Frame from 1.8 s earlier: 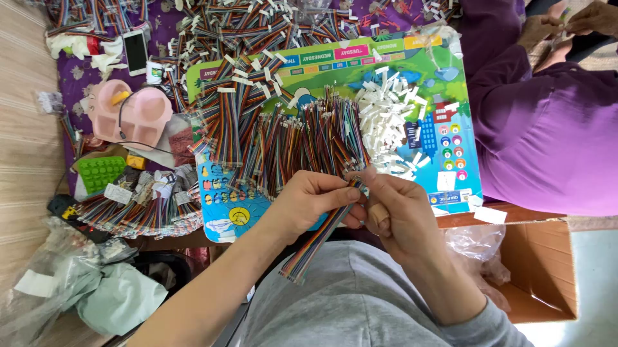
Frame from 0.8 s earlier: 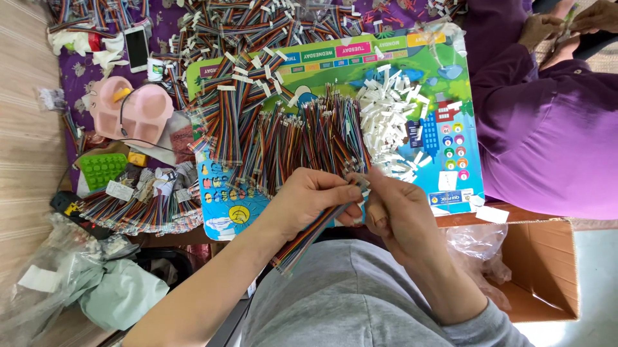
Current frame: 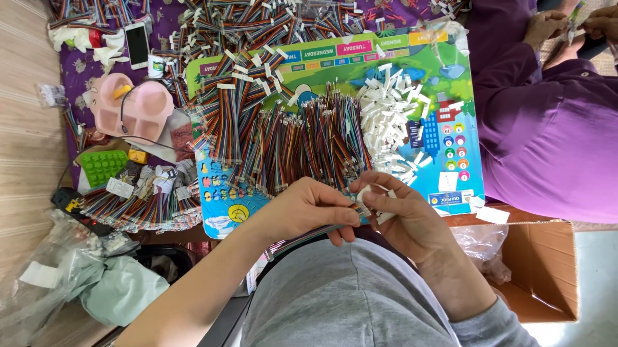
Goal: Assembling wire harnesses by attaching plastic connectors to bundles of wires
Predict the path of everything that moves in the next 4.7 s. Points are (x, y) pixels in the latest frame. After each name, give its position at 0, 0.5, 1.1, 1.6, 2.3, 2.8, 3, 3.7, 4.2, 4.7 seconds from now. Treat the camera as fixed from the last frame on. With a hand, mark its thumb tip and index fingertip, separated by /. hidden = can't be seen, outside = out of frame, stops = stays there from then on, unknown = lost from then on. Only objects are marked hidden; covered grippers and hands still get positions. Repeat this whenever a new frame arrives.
rainbow ribbon cable: (311, 234) (311, 229) (303, 224) (296, 219) (297, 223) (296, 227) (292, 224) (289, 205) (229, 133) (231, 134)
white plastic connector: (364, 193) (367, 196) (363, 210) (366, 215) (358, 208) (352, 213) (355, 209) (343, 196) (225, 87) (234, 96)
left hand: (356, 221)/(359, 225) (357, 216)/(359, 219) (357, 218)/(359, 226) (353, 225)/(351, 227) (350, 219)/(350, 221) (340, 216)/(346, 228) (345, 210)/(348, 223) (334, 197)/(332, 211) (250, 113)/(240, 96) (350, 185)/(369, 180)
right hand: (365, 194)/(360, 176) (377, 191)/(364, 188) (361, 219)/(351, 212) (373, 221)/(364, 204) (360, 213)/(358, 204) (350, 216)/(349, 212) (355, 210)/(353, 205) (348, 197)/(345, 194) (338, 189)/(352, 187) (391, 185)/(403, 211)

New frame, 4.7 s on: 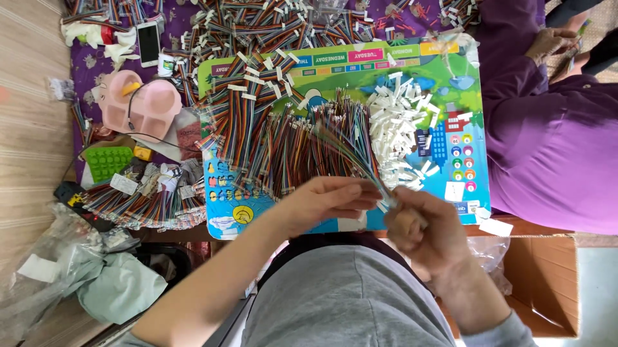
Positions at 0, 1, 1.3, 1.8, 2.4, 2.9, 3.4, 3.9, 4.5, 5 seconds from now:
rainbow ribbon cable: (353, 162) (360, 166) (364, 168) (345, 197) (348, 220) (345, 222) (344, 224) (339, 222) (340, 216) (338, 214)
left hand: (360, 189)/(378, 185) (371, 172)/(379, 174) (375, 183)/(383, 186) (365, 145)/(371, 153) (377, 194)/(380, 194) (375, 200)/(377, 198) (375, 198)/(376, 202) (374, 193)/(376, 196) (369, 187)/(375, 187) (372, 186)/(379, 191)
right hand: (399, 191)/(410, 217) (365, 219)/(361, 225) (371, 216)/(384, 237) (379, 213)/(372, 232) (392, 170)/(374, 175) (378, 170)/(358, 178) (383, 167)/(371, 178) (380, 166)/(364, 182) (379, 167)/(370, 170) (367, 159)/(360, 167)

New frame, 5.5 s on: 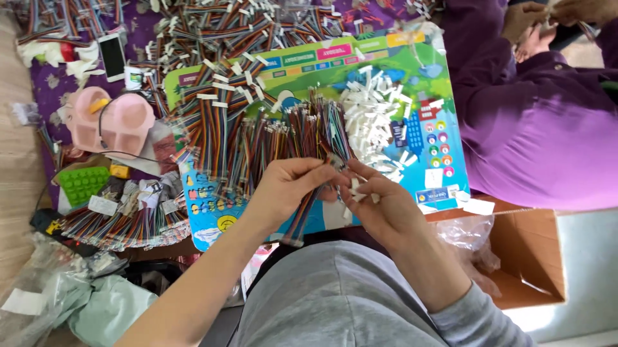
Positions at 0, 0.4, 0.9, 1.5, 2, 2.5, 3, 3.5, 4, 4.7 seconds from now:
rainbow ribbon cable: (309, 200) (305, 224) (300, 239) (272, 246) (267, 249) (266, 243) (266, 240) (267, 243) (268, 242) (274, 238)
white plastic connector: (354, 183) (350, 182) (348, 208) (335, 210) (328, 215) (338, 211) stops
left hand: (333, 168)/(341, 174) (346, 202)/(349, 208) (341, 222)/(343, 224) (316, 232)/(319, 235) (314, 246)/(319, 248) (315, 233)/(320, 236) (318, 234)/(320, 237) (319, 234)/(322, 239) (320, 234)/(327, 234) (326, 230)/(327, 235)
right hand: (359, 192)/(349, 166) (350, 192)/(343, 165) (347, 209)/(337, 194) (338, 224)/(328, 208) (337, 224)/(328, 215) (344, 217)/(334, 210) (345, 220)/(337, 214) (345, 223)/(336, 216) (342, 222)/(335, 216) (343, 218)/(339, 214)

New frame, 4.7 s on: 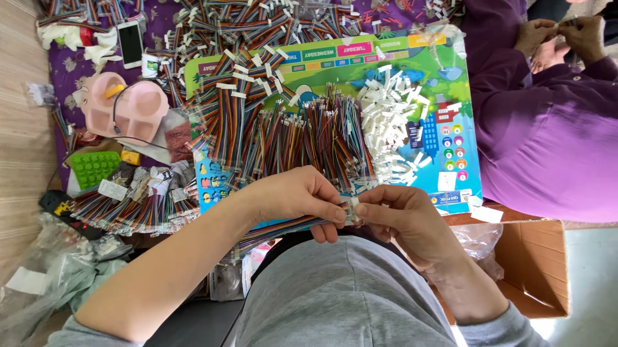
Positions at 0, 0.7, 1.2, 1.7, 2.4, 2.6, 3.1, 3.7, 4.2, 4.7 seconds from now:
rainbow ribbon cable: (290, 227) (294, 225) (295, 231) (287, 232) (295, 210) (293, 207) (296, 184) (296, 186) (315, 197) (291, 208)
white plastic connector: (354, 208) (356, 208) (362, 202) (351, 212) (349, 196) (349, 196) (358, 186) (359, 189) (360, 197) (342, 206)
left hand: (344, 220)/(344, 226) (348, 219)/(348, 220) (349, 210)/(358, 222) (339, 214)/(344, 225) (343, 205)/(339, 217) (340, 204)/(339, 217) (351, 195)/(347, 190) (349, 200)/(344, 196) (346, 203)/(341, 203) (330, 218)/(330, 219)
right hand: (359, 210)/(354, 207) (356, 216)/(356, 207) (357, 204)/(358, 197) (349, 214)/(346, 207) (349, 200)/(349, 195) (346, 199)/(345, 194) (357, 189)/(353, 191) (356, 191)/(354, 191) (356, 197)/(354, 192) (344, 207)/(345, 202)

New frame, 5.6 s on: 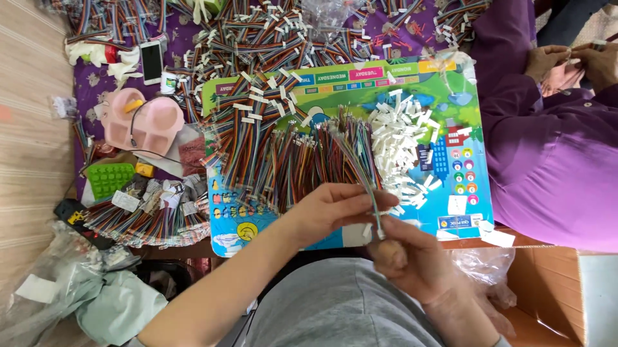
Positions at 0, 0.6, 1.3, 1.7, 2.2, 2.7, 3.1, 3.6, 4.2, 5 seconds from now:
rainbow ribbon cable: (365, 181) (371, 186) (360, 235) (368, 239) (357, 236) (359, 243) (358, 240) (350, 236) (343, 232) (341, 232)
left hand: (372, 198)/(390, 198) (376, 213)/(384, 204) (395, 207)/(394, 217) (393, 210)/(394, 214) (393, 213)/(390, 214) (397, 218)/(398, 215) (394, 215)/(394, 214) (388, 211)/(388, 214) (386, 202)/(389, 207) (387, 201)/(392, 203)
right hand: (387, 218)/(381, 231) (366, 230)/(377, 252) (403, 182)/(403, 216) (392, 181)/(385, 196) (399, 177)/(405, 209) (391, 176)/(412, 213) (400, 180)/(415, 208) (401, 179)/(402, 209) (406, 169)/(386, 196) (402, 178)/(394, 204)

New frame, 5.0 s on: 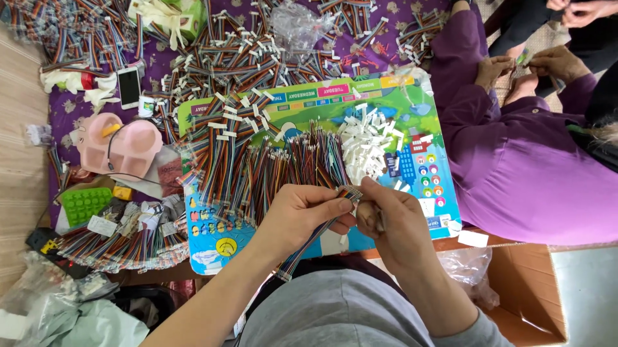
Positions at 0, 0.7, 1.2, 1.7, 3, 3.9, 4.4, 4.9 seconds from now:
rainbow ribbon cable: (312, 236) (308, 245) (311, 259) (299, 256) (292, 248) stops
white plastic connector: hidden (354, 210) (359, 227) (363, 235) (357, 246) (352, 235) stops
left hand: (352, 204)/(357, 206) (347, 219)/(350, 222) (358, 252)/(359, 252) (350, 255)/(349, 256) (341, 257)/(346, 256) (341, 250)/(347, 249) stops
right hand: (366, 182)/(360, 207) (362, 219)/(354, 210) (356, 227)/(345, 225) (371, 239)/(361, 230) (364, 254)/(355, 239) (356, 240)/(348, 230) (356, 237)/(350, 228) (360, 238)/(352, 228)

